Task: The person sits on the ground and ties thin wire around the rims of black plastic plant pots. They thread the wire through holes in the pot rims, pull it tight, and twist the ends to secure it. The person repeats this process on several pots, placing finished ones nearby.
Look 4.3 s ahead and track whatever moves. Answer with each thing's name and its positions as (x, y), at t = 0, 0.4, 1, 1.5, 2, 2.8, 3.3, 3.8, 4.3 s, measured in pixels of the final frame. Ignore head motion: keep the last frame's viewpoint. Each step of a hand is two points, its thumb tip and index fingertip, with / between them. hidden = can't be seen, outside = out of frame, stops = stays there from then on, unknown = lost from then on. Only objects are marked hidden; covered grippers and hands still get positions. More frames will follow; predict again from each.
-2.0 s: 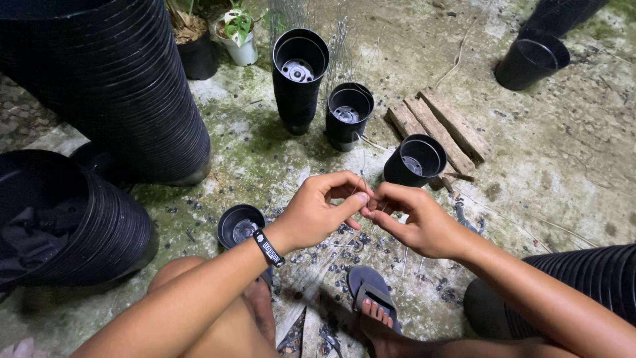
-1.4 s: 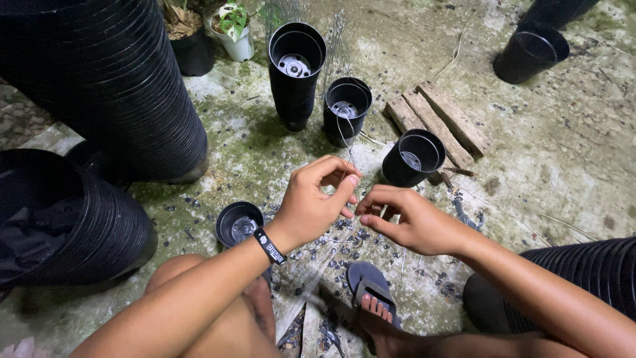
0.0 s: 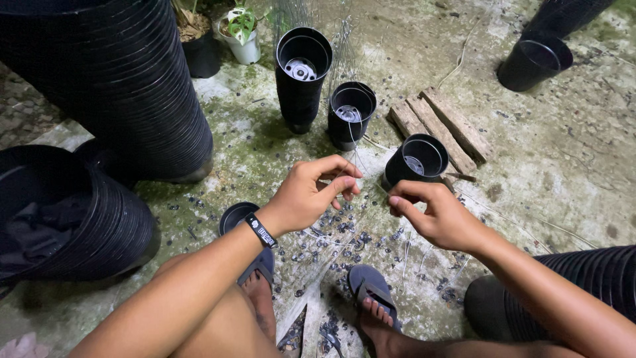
three-strand wire hanger: (358, 177) (362, 180) (374, 198) (382, 201) (388, 198) (385, 196) (388, 194) (393, 197) (393, 197)
left hand: (350, 181)/(357, 178) (357, 190)/(366, 182) (359, 198)/(369, 193) (370, 204)/(371, 198) (381, 221)/(377, 201) (375, 217)/(373, 198) (368, 211)/(375, 200) (368, 208)/(376, 200) (378, 223)/(377, 219)
right hand: (390, 201)/(391, 205) (396, 203)/(396, 205) (394, 205)/(393, 208) (389, 210)/(380, 202) (387, 201)/(381, 204) (387, 196)/(381, 195) (390, 195)/(388, 199) (392, 200)/(400, 208) (393, 193)/(391, 202)

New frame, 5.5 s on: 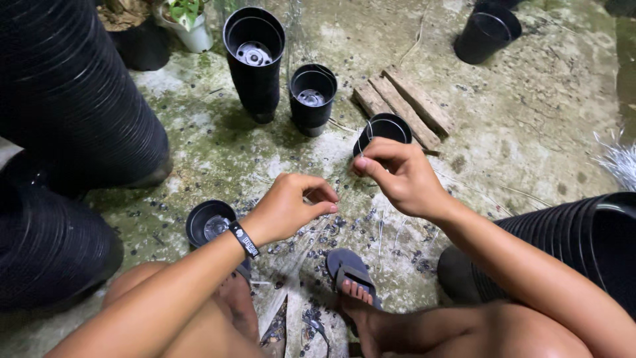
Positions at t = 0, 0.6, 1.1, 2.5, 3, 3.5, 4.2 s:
three-strand wire hanger: (356, 171) (350, 167) (346, 169) (315, 149) (285, 112) (288, 115) (272, 112)
left hand: (335, 208)/(332, 202) (345, 203)/(345, 185) (337, 183)/(346, 161) (315, 141)/(318, 140) (255, 103)/(260, 107) (255, 106)/(264, 112) (247, 103)/(255, 111)
right hand: (360, 165)/(359, 170) (353, 165)/(355, 169) (346, 174)/(344, 175) (367, 158)/(366, 140) (406, 152)/(418, 133) (414, 144)/(416, 133) (418, 152)/(413, 147)

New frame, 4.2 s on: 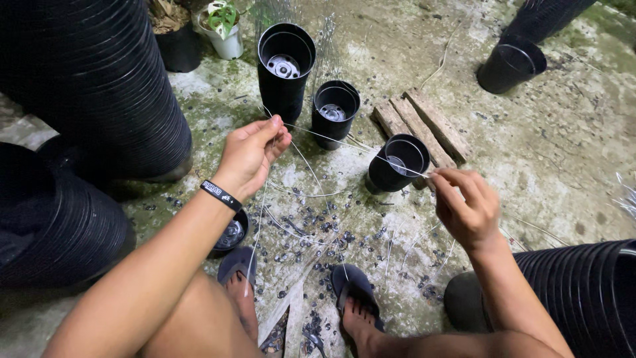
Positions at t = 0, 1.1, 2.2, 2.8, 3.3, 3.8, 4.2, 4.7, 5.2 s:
three-strand wire hanger: (298, 129) (304, 127) (331, 125) (378, 95) (360, 78) (363, 50) (342, 43) (322, 91) (188, 167)
small black plastic pot: (231, 231) (231, 231) (231, 231) (219, 223) (218, 225) (234, 217) (311, 180) (364, 183) (317, 198)
left hand: (274, 118)/(281, 126) (283, 108)/(286, 109) (257, 156)/(250, 168) (242, 234)/(244, 236) (238, 236)/(242, 235) (241, 217)/(239, 210) (282, 175)/(272, 170) (326, 167)/(317, 151) (283, 317)/(275, 301)
right hand: (437, 181)/(433, 175) (393, 206)/(391, 204) (400, 200)/(397, 197) (403, 204)/(401, 202) (387, 196)/(386, 192) (366, 161)/(366, 155) (353, 140)/(353, 135) (335, 105)/(339, 107) (292, 138)/(295, 135)

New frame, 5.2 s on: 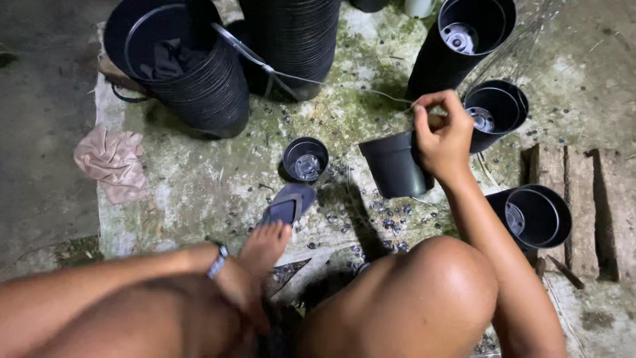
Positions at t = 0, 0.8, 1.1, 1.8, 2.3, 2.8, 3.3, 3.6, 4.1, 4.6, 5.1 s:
three-strand wire hanger: (313, 82) (371, 164) (384, 151) (372, 48) (510, 56) (610, 51) outside outside outside outside (553, 27)
small black plastic pot: (397, 165) (383, 195) (391, 185) (438, 129) (485, 144) (616, 258) outside (574, 234) (543, 204) (536, 204) (529, 197)
left hand: (304, 255)/(308, 239) (307, 242)/(313, 242) (311, 237)/(307, 233) (309, 259)/(312, 249) (403, 201)/(415, 196) (627, 257)/outside (577, 231)/(595, 214) (545, 227)/(562, 214) (549, 237)/(571, 219) (544, 235)/(566, 222) (538, 228)/(554, 210)
right hand: (419, 109)/(424, 107) (405, 162)/(407, 162) (413, 158)/(414, 156) (469, 104)/(471, 100) (547, 122)/(555, 117) outside outside outside (606, 254)/(614, 255) (598, 246)/(609, 249) (585, 243)/(594, 239)

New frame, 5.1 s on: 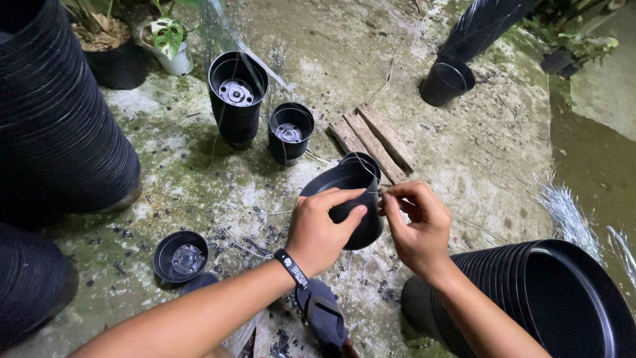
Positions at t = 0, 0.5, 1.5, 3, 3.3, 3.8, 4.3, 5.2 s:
three-strand wire hanger: (283, 85) (299, 112) (303, 96) (275, 145) (276, 130) (269, 150) (324, 84) (259, 240)
small black plastic pot: (345, 202) (335, 185) (329, 175) (340, 204) (333, 206) (334, 198) (331, 182) (328, 180)
left hand: (363, 209)/(362, 192) (361, 211)/(365, 197) (344, 211)/(359, 198) (359, 211)/(357, 207) (356, 211)/(354, 207) (358, 212)/(355, 208) (357, 213)/(357, 207) (350, 217)/(350, 213)
right hand: (387, 198)/(389, 192) (382, 203)/(382, 201) (371, 207)/(364, 212) (369, 200)/(379, 208) (364, 207)/(374, 206) (365, 210)/(376, 215) (367, 209)/(371, 217) (362, 224)/(380, 210)

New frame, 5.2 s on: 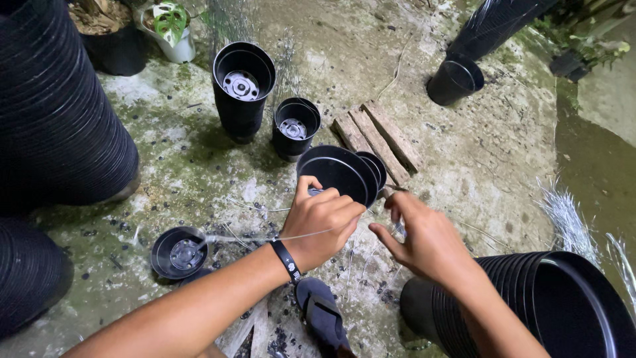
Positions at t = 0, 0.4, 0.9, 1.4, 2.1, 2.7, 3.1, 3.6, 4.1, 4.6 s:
three-strand wire hanger: (263, 240) (259, 253) (269, 244) (302, 171) (402, 164) (458, 236) (493, 237) (503, 217) (476, 196) (500, 178)
small black plastic pot: (337, 180) (343, 184) (350, 199) (340, 207) (318, 268) (325, 262) (328, 262) (328, 250) (329, 239) (338, 234)
left hand: (358, 219)/(358, 214) (360, 225)/(361, 219) (364, 238)/(362, 231) (357, 238)/(351, 233) (354, 243)/(347, 240) (356, 248)/(352, 241) (356, 253)/(352, 246) (354, 260)/(353, 253) (353, 257)/(349, 252) (363, 245)/(356, 239)
right hand: (370, 226)/(389, 212) (380, 232)/(370, 210) (375, 238)/(373, 230) (356, 242)/(367, 235) (350, 256)/(343, 254) (357, 252)/(359, 247) (361, 260)/(364, 249) (360, 264)/(363, 255) (362, 253)/(361, 253) (370, 236)/(370, 234)

